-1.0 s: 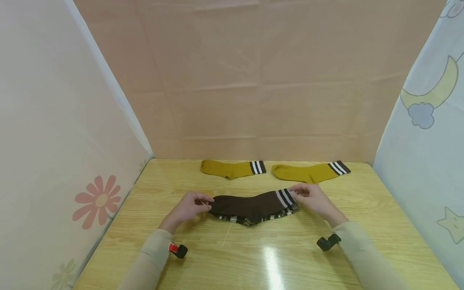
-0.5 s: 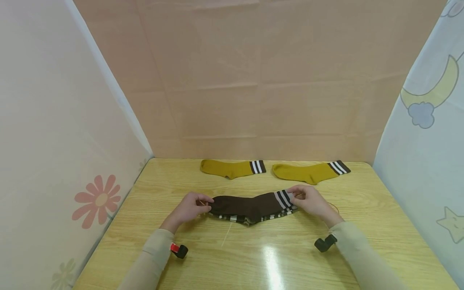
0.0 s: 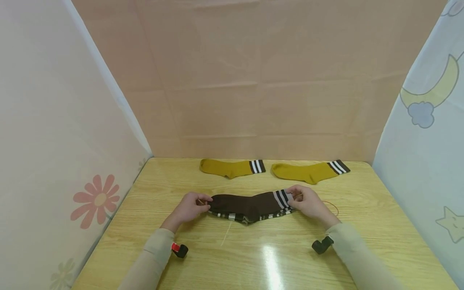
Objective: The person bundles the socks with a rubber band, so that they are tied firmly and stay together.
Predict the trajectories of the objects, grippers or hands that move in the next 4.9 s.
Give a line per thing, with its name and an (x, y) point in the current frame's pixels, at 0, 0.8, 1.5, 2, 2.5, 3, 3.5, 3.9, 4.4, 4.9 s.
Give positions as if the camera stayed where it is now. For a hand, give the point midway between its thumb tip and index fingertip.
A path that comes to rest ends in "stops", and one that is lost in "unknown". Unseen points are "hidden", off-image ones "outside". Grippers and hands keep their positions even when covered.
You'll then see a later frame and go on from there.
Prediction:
mustard sock with striped cuff: (311, 172) (311, 172) (311, 172) (311, 172) (311, 172) (311, 172) (311, 172) (310, 173) (306, 173) (304, 179)
left hand: (214, 207) (213, 203) (222, 192) (240, 189) (260, 184) (272, 183) (279, 180) (283, 176) (279, 177) (275, 176)
right hand: (292, 199) (291, 199) (294, 194) (308, 187) (326, 181) (342, 171) (346, 168) (346, 167) (344, 170) (341, 174)

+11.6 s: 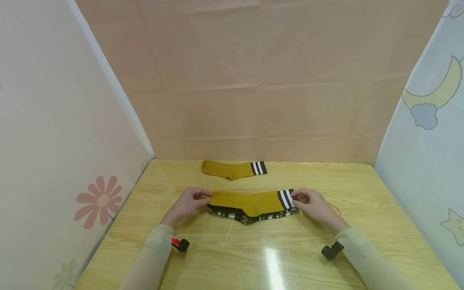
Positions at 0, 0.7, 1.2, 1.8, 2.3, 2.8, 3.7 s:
left hand: (213, 200) (213, 201) (213, 201) (213, 201) (210, 197) (206, 189) (201, 172)
right hand: (296, 201) (296, 203) (296, 203) (296, 202) (296, 191) (291, 184) (274, 174)

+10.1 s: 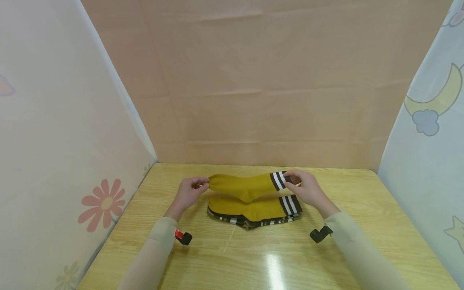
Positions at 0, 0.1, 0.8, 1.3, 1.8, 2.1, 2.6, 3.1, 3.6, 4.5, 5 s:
mustard sock with striped cuff: (247, 188) (248, 188) (250, 194) (253, 203) (256, 208) stops
left hand: (211, 184) (212, 185) (213, 191) (213, 197) (216, 203) (217, 204) (217, 205) (217, 206) (218, 206) (226, 196) (249, 197)
right hand: (288, 181) (290, 181) (296, 186) (300, 192) (298, 198) (297, 202) (296, 205) (294, 203) (295, 206) (301, 204) (314, 202)

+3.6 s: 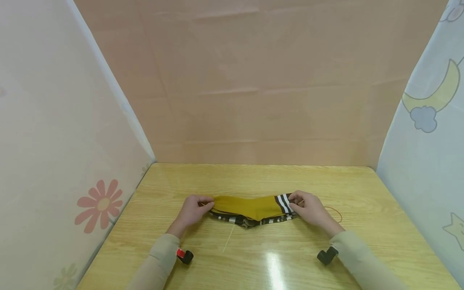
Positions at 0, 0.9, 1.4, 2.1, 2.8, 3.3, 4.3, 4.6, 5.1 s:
mustard sock with striped cuff: (255, 208) (258, 207) (258, 207) (258, 207) (260, 213) stops
left hand: (217, 205) (224, 195) (248, 197) (275, 203) (283, 202) (285, 208) (285, 209) (284, 209) (288, 206)
right hand: (294, 204) (300, 202) (313, 200) (327, 208) (328, 209) (327, 210) (327, 210) (327, 208) (328, 206)

